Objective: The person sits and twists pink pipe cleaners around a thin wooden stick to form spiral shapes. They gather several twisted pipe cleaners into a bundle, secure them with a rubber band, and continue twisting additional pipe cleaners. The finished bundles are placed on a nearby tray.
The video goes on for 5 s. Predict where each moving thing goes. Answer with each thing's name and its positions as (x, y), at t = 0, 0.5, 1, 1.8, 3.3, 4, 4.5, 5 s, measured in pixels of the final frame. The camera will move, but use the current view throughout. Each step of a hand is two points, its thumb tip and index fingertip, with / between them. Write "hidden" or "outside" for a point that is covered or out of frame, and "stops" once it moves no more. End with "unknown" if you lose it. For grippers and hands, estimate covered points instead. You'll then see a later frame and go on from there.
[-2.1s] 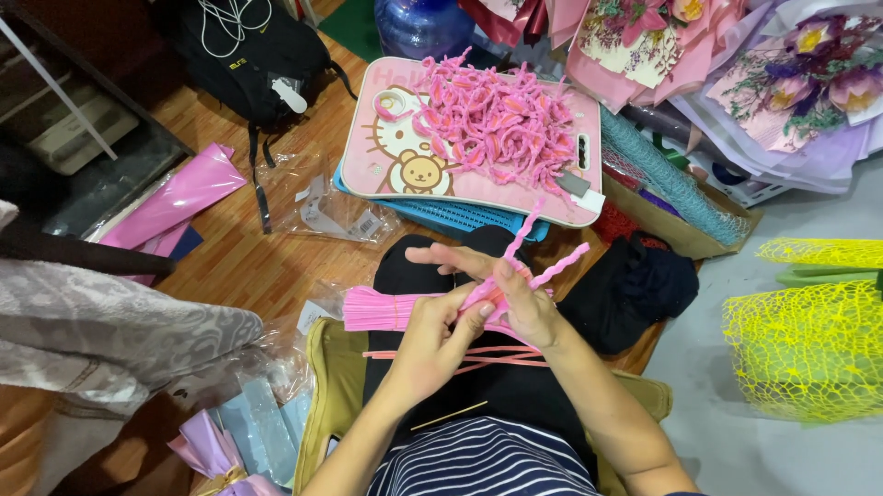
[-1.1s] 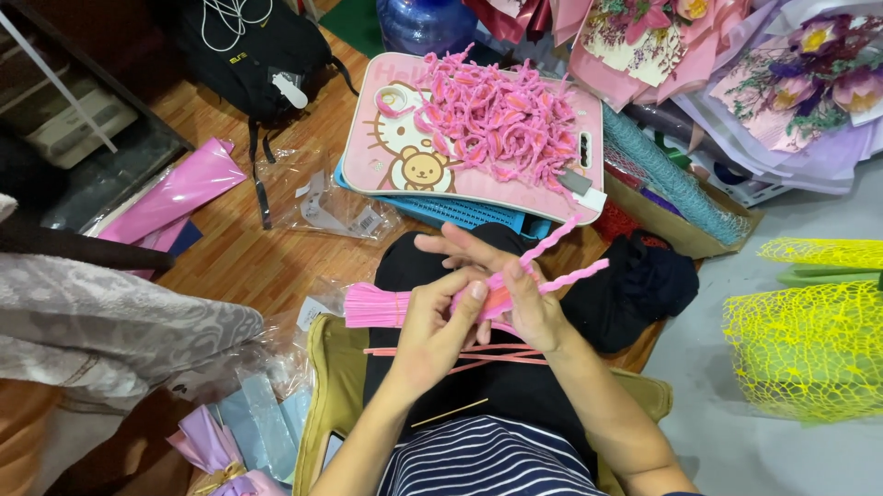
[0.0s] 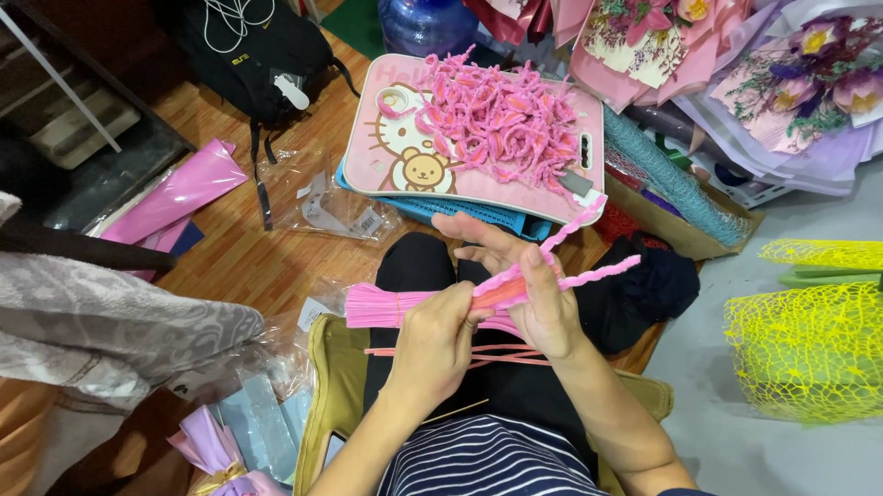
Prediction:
pink and orange pipe cleaner petal: (508, 289) (510, 285) (495, 277) (500, 293) (497, 289) (473, 292) (467, 305) (505, 302)
left hand: (495, 311)/(476, 325) (490, 299)/(499, 298) (466, 283)/(472, 294) (484, 304)/(475, 346) (485, 294)/(500, 290) (469, 274)/(480, 283) (455, 277)/(468, 296) (499, 336)/(460, 332)
right hand: (529, 251)/(455, 217) (540, 245)/(466, 206) (484, 273)/(431, 227) (481, 285)/(424, 273) (481, 285)/(431, 250) (483, 271)/(426, 258) (495, 280)/(424, 259) (532, 261)/(461, 259)

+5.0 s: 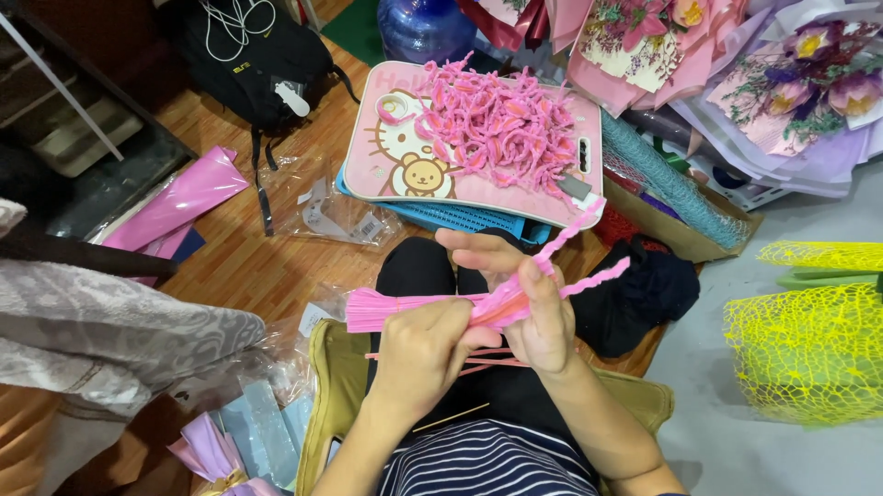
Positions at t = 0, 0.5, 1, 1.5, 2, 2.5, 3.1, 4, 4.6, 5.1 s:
pink and orange pipe cleaner petal: (502, 304) (482, 303) (453, 313) (444, 300) (441, 294) (429, 283) (423, 283) (433, 294) stops
left hand: (496, 338)/(458, 336) (489, 330)/(494, 323) (460, 284)/(481, 311) (441, 276)/(469, 302) (456, 283)/(467, 279) (438, 274)/(452, 266) (436, 275)/(444, 274) (468, 284)/(469, 281) (458, 283)/(462, 284) (458, 277)/(463, 281)
right hand: (528, 264)/(458, 262) (515, 279)/(439, 250) (491, 282)/(451, 266) (491, 281)/(483, 272) (490, 279)/(473, 270) (462, 299)/(484, 257) (466, 292)/(491, 241) (482, 270)/(485, 268) (479, 277)/(470, 277) (475, 279)/(469, 277)

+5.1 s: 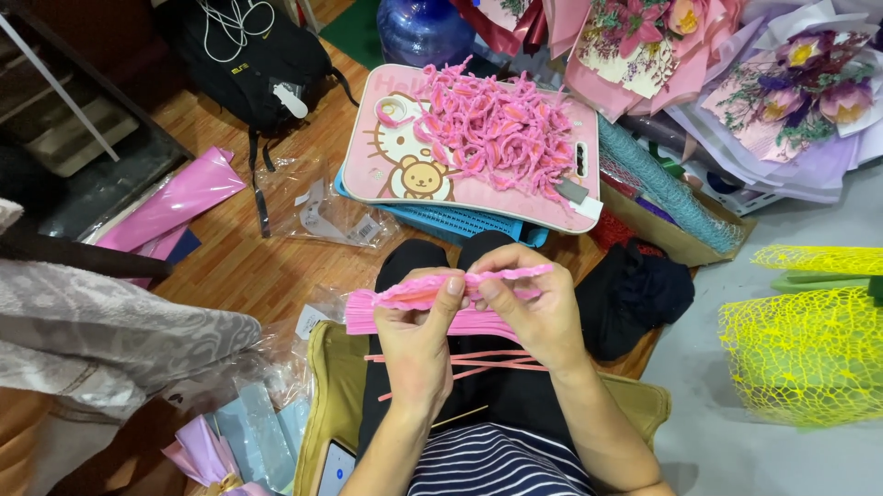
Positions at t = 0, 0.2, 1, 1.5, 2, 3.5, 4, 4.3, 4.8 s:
pink and orange pipe cleaner petal: (432, 291) (431, 291) (404, 275) (422, 271) (424, 281) (407, 286) (402, 271) (407, 285) (414, 284)
left hand: (461, 278)/(465, 281) (467, 274)/(462, 273) (444, 261)/(438, 259) (460, 260)/(456, 253) (472, 271)/(467, 266) (433, 255)/(436, 268) (446, 269)/(438, 272) (455, 286)/(444, 294) (461, 285)/(453, 288)
right hand: (477, 280)/(471, 278) (477, 275)/(473, 276) (492, 270)/(487, 273) (456, 269)/(464, 266) (450, 249)/(461, 253) (436, 275)/(435, 283) (440, 270)/(442, 274) (441, 290)/(444, 288) (466, 265)/(461, 260)

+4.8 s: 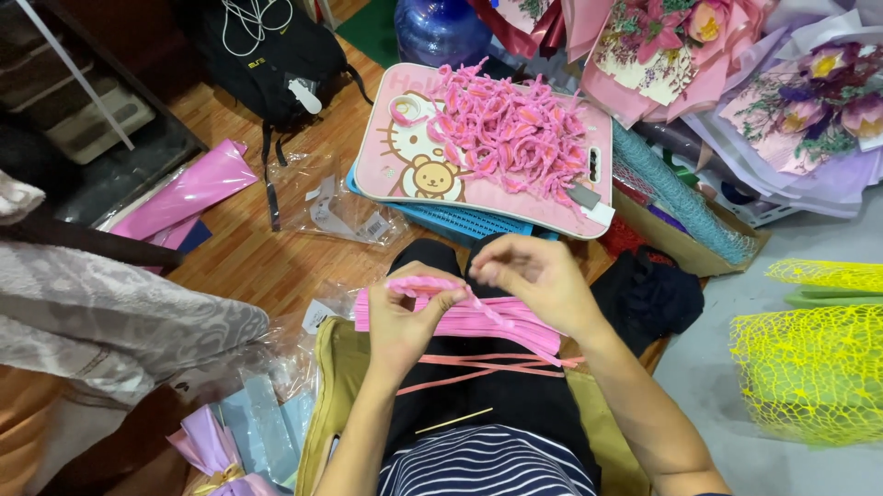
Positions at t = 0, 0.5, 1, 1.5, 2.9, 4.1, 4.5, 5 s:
pink and orange pipe cleaner petal: (425, 285) (433, 293) (488, 238) (497, 252) (468, 275) (475, 281) (470, 278) (481, 288)
left hand: (473, 288)/(464, 291) (467, 283)/(460, 284) (466, 273)/(460, 248) (468, 280)/(471, 290) (446, 280)/(442, 288) (452, 281)/(456, 299) (453, 279)/(455, 298) (445, 281)/(461, 302)
right hand: (478, 268)/(472, 263) (452, 283)/(452, 286) (481, 259)/(487, 261) (477, 261)/(468, 256) (484, 250)/(478, 253) (450, 276)/(456, 279) (472, 244)/(483, 270) (448, 276)/(433, 286)

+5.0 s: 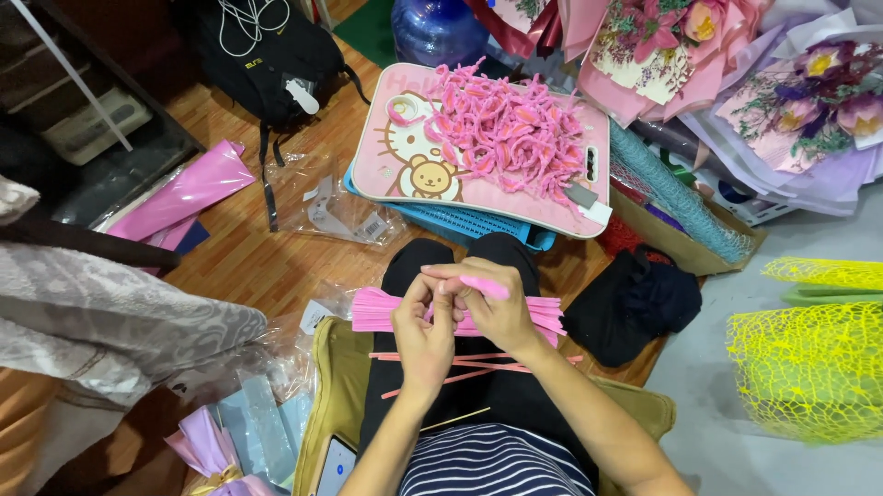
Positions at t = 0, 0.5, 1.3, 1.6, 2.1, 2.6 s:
pink and orange pipe cleaner petal: (477, 287) (467, 281) (472, 271) (472, 263) stops
left hand: (442, 280)/(458, 301) (452, 276)/(460, 294) (461, 285)/(460, 291) (462, 282)/(455, 286) (445, 289)/(441, 296) (462, 297)/(448, 293)
right hand: (444, 275)/(429, 285) (453, 266)/(434, 268) (461, 257)/(441, 269) (462, 251)/(447, 270) (453, 246)/(457, 282) (454, 247)/(454, 284)

